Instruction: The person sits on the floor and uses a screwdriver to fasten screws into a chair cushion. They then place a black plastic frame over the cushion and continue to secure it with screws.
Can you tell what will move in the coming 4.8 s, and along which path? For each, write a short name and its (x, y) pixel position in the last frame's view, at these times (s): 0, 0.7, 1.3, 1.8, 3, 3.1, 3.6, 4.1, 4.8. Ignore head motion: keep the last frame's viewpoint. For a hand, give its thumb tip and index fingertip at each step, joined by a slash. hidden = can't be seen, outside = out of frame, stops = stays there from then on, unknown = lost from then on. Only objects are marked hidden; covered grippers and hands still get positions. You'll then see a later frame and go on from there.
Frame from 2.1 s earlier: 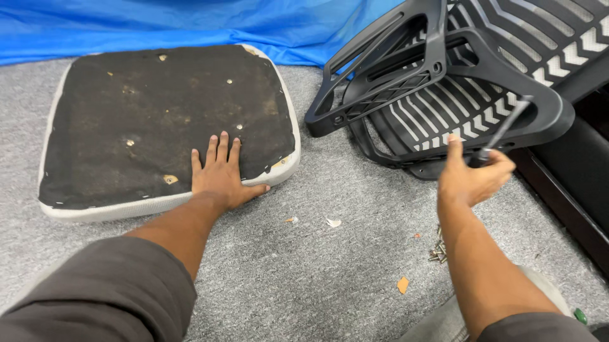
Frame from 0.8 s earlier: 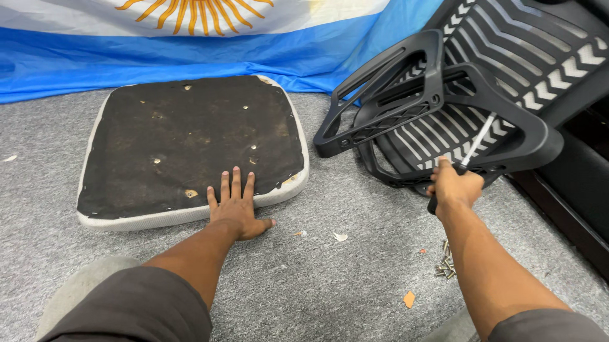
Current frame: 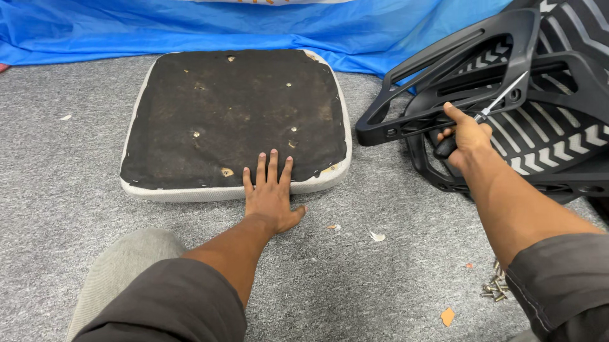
black-handled screwdriver: (483, 115) (485, 89) (446, 78) (463, 64) (375, 112) (375, 110) (359, 111) (295, 123) (306, 125)
black plastic armrest frame: (452, 78) (441, 94) (409, 134) (424, 139) (362, 185) (362, 187) (346, 191) (293, 193) (283, 178)
left hand: (304, 211)/(289, 158) (303, 214)/(287, 160) (304, 222)/(288, 163) (302, 223)/(274, 162) (283, 157)/(296, 166) (306, 163)/(313, 187) (291, 168)/(287, 209) (221, 170)/(229, 209) (175, 128)/(187, 161)
right hand: (446, 104)/(461, 117) (444, 115)/(467, 115) (422, 125)/(456, 93) (463, 125)/(466, 81) (387, 171)/(393, 130) (387, 169)/(396, 130) (371, 170)/(370, 129) (308, 180)/(307, 136) (319, 162)/(320, 124)

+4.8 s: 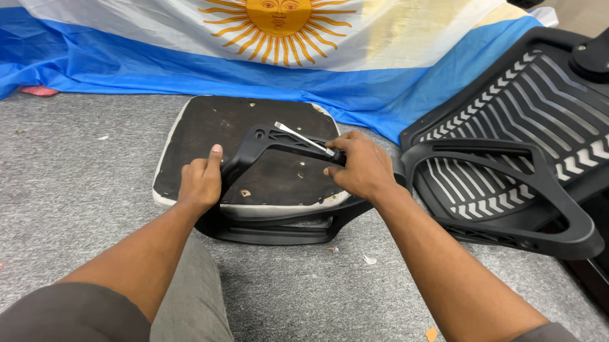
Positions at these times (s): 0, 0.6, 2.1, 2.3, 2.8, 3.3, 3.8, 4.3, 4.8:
black-handled screwdriver: (318, 147) (317, 163) (409, 214) (426, 230) (450, 262) (454, 267) (452, 266) (452, 260) (445, 263)
black plastic armrest frame: (295, 188) (289, 187) (285, 198) stops
black plastic armrest frame: (500, 195) (500, 195) (500, 195) (500, 195) (500, 195) (502, 188) (487, 190) (503, 177) (528, 154)
left hand: (217, 142)/(217, 170) (235, 171)/(226, 164) (360, 214)/(358, 207) (383, 231)/(382, 226) (402, 237)/(403, 217) (405, 232)/(419, 212) (404, 225)/(416, 221) (442, 219)/(445, 204) (486, 195)/(486, 176)
right hand: (326, 176)/(328, 148) (326, 185)/(327, 145) (405, 226)/(416, 237) (425, 244)/(435, 252) (460, 277)/(461, 270) (473, 286)/(465, 277) (473, 281)/(465, 276) (462, 275)/(463, 272) (458, 279)/(458, 279)

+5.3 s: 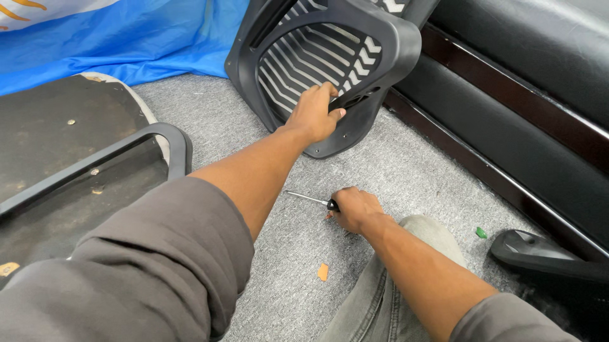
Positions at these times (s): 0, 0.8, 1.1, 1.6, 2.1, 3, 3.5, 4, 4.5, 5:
black-handled screwdriver: (322, 202) (314, 191) (295, 191) (248, 193) (188, 204) (102, 253) (82, 293) (90, 285) (87, 283) (86, 217)
black plastic armrest frame: (90, 209) (90, 209) (90, 209) (90, 209) (90, 209) (110, 253) (111, 254) (110, 248) (112, 249) (114, 264)
black plastic armrest frame: (324, 57) (320, 78) stops
left hand: (342, 113)/(333, 95) (272, 167)/(268, 154) (240, 178)/(237, 163) (166, 209)/(162, 193) (92, 242)/(83, 226) (6, 243)/outside outside outside outside outside
right hand: (336, 213)/(335, 213) (320, 209)/(327, 204) (304, 208)/(310, 204) (248, 211)/(261, 211) (191, 229)/(206, 223) (114, 279)/(128, 267) (94, 315)/(112, 281) (98, 311)/(114, 269) (109, 297)/(113, 279) (75, 241)/(95, 240)

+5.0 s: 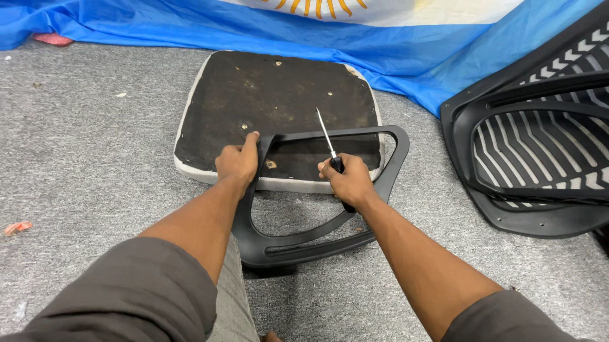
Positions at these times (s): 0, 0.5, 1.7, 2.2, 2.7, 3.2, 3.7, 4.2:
black-handled screwdriver: (333, 154) (329, 162) (322, 96) (307, 106) (302, 118) (308, 115) (295, 119) (298, 125)
black plastic armrest frame: (314, 195) (318, 204) (332, 197) (332, 199) (329, 196) (335, 194) (331, 197) (328, 201)
grey seat cushion with black underside: (280, 119) (280, 119) (287, 103) (290, 107) (283, 98) (284, 106) (278, 109) (274, 110)
left hand: (255, 133)/(250, 151) (254, 147)/(250, 173) (281, 146)/(285, 170) (267, 134)/(284, 168) (261, 129)/(255, 149) (266, 145)/(272, 161) (258, 144)/(266, 161) (253, 140)/(258, 151)
right hand: (320, 165)/(325, 172) (314, 175)/(318, 179) (312, 115)/(313, 120) (306, 125)/(309, 127) (311, 146)/(305, 128) (315, 139)/(316, 124) (315, 143)/(307, 124) (313, 156)/(303, 127)

